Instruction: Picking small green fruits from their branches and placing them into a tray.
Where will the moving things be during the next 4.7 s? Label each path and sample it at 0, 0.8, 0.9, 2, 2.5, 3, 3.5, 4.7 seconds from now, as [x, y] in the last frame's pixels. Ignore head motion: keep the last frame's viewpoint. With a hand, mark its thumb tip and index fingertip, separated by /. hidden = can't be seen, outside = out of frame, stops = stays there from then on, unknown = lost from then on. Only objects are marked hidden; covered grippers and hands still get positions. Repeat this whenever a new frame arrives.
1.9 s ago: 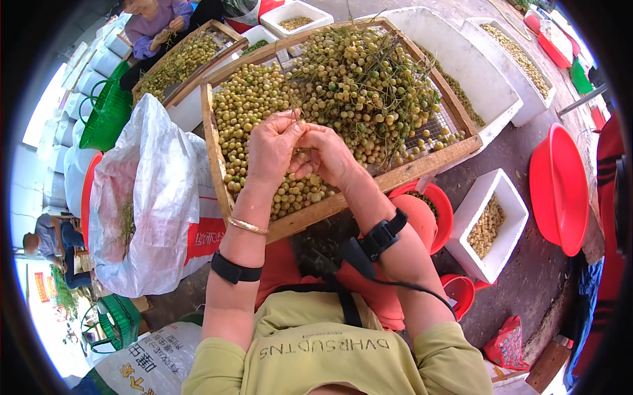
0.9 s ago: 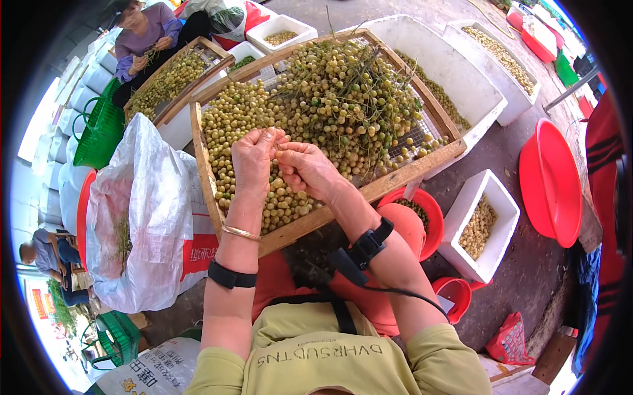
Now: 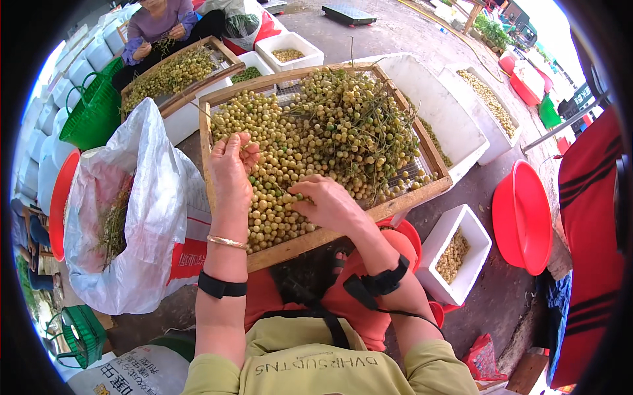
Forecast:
thin fruit twig: [224, 136] [254, 117] [257, 115] [262, 144] [261, 143] [267, 148] [263, 155] [261, 173]
small fruit sprig: hidden [323, 113] [316, 113] [291, 158] [292, 157] [294, 156] [290, 162] [275, 187]
left hand: [236, 135]/[243, 136] [268, 140]/[273, 131] [271, 140]/[276, 130] [280, 148]/[280, 150] [275, 142]/[274, 145] [278, 143]/[279, 148] [282, 150]/[283, 156] [274, 188]/[276, 187]
right hand: [295, 190]/[298, 184] [326, 104]/[331, 104] [317, 104]/[323, 104] [306, 153]/[305, 150] [308, 157]/[302, 159] [310, 158]/[305, 165] [304, 166]/[302, 170] [288, 183]/[281, 174]

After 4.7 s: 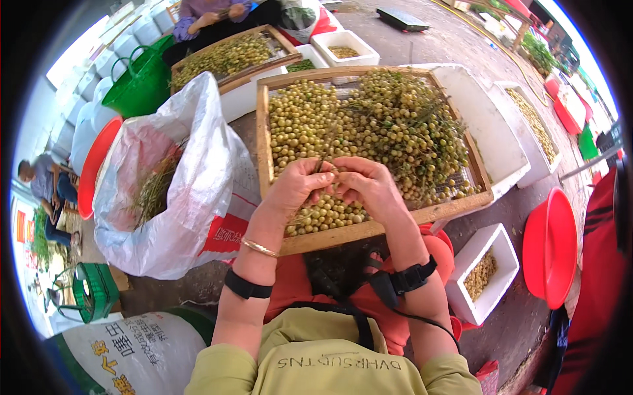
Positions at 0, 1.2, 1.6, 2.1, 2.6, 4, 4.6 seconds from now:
thin fruit twig: [322, 158] [167, 165] hidden hidden hidden hidden hidden
small fruit sprig: [333, 175] [169, 170] hidden hidden hidden hidden hidden
forked branch with yellow-green fruits: [427, 143] [435, 132] [431, 118] [409, 118] [348, 122] [341, 152] [345, 154]
left hand: [333, 175]/[335, 175] [166, 189]/[162, 175] [162, 187]/[154, 161] [281, 168]/[282, 147] [355, 123]/[356, 125] [347, 160]/[344, 155] [348, 164]/[345, 161]
right hand: [348, 172]/[341, 163] [449, 117]/[442, 115] [444, 98]/[462, 100] [409, 87]/[414, 96] [349, 97]/[354, 87] [352, 166]/[349, 171] [354, 165]/[349, 168]

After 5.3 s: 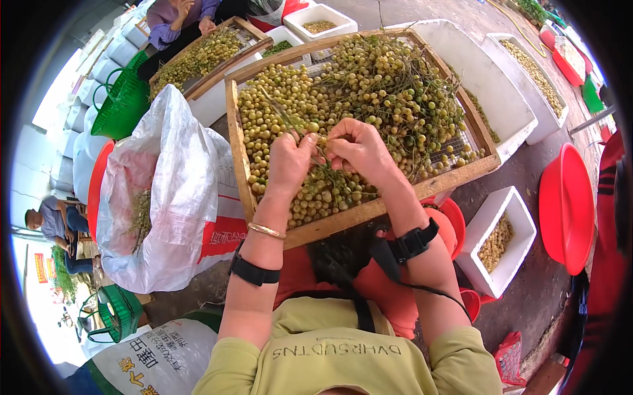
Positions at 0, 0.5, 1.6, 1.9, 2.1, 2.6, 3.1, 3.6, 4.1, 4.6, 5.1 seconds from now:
forked branch with yellow-green fruits: [302, 138] [272, 128] [269, 133] [268, 124] [269, 127] [267, 116] [288, 121] [282, 124] [276, 132] [251, 124] [246, 124]
left hand: [313, 133]/[314, 142] [264, 111]/[273, 115] [256, 108]/[262, 111] [256, 106]/[265, 110] [252, 106]/[259, 107] [246, 104]/[254, 103] [262, 106]/[271, 104] [253, 110]/[262, 107] [240, 113]/[252, 109] [212, 112]/[225, 108] [208, 115]/[220, 110]
right hand: [331, 140]/[333, 143] [343, 127]/[336, 126] [334, 138]/[332, 150] [318, 156]/[321, 163] [323, 149]/[320, 154] [322, 149]/[319, 164] [303, 147]/[304, 158] [304, 140]/[303, 151] [302, 160]/[293, 163] [340, 123]/[330, 121] [344, 134]/[328, 132]

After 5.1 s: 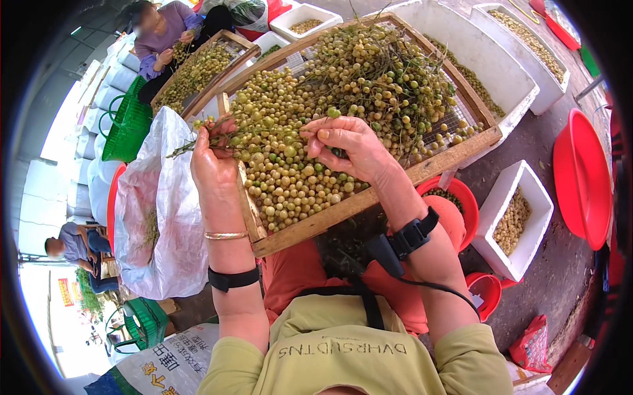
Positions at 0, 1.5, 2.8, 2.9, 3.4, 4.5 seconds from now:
forked branch with yellow-green fruits: [237, 132] [268, 141] [271, 148] [263, 132] [286, 140] [258, 141]
left hand: [200, 129]/[211, 123] [244, 129]/[257, 123] [259, 124]/[274, 131] [271, 131]/[285, 137] [285, 110]/[298, 140] [241, 109]/[260, 119]
right hand: [322, 128]/[307, 128] [385, 114]/[382, 118] [280, 129]/[270, 94] [280, 134]/[270, 109] [295, 125]/[299, 126] [288, 154]/[286, 159]

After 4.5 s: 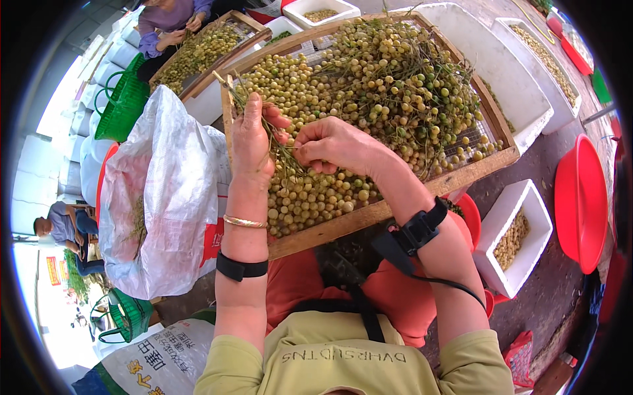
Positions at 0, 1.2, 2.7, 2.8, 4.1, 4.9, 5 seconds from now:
forked branch with yellow-green fruits: [267, 133] [256, 139] [271, 129] [271, 127] [282, 125] [262, 127] [250, 124]
left hand: [251, 95]/[270, 108] [229, 90]/[246, 125] [283, 128]/[288, 134] [284, 128]/[288, 132] [295, 127]/[292, 137] [269, 121]/[272, 127] [264, 115]/[266, 121]
right hand: [300, 152]/[297, 156] [286, 142]/[282, 147] [293, 138]/[296, 140] [293, 136]/[296, 138] [298, 141]/[299, 153] [296, 126]/[300, 134] [301, 119]/[302, 127]

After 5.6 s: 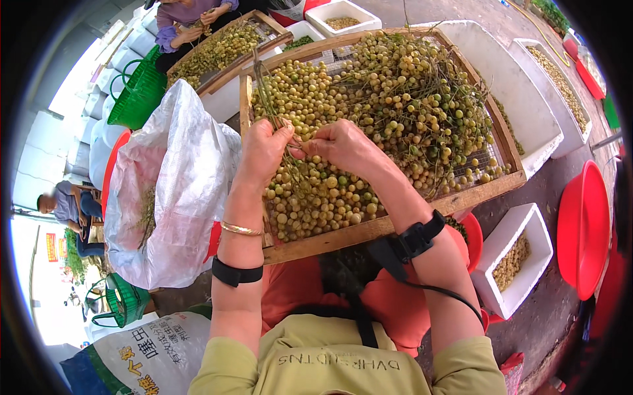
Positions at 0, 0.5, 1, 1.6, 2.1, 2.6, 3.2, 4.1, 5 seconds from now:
forked branch with yellow-green fruits: [283, 133] [271, 128] [257, 128] [259, 126] [258, 128] [258, 129] [256, 125] [255, 112] [257, 114]
left hand: [291, 123]/[292, 128] [283, 113]/[285, 113] [259, 105]/[263, 109] [257, 105]/[262, 107] [252, 105]/[256, 107] [252, 109]/[255, 109] [246, 105]/[252, 104] [254, 103]/[261, 103] [260, 101]/[270, 99]
right hand: [308, 147]/[317, 153] [297, 149]/[301, 159] [311, 140]/[316, 153] [320, 143]/[320, 150] [313, 148]/[315, 153] [309, 151]/[323, 166] [305, 137]/[304, 157] [305, 146]/[311, 161] [317, 118]/[311, 129]

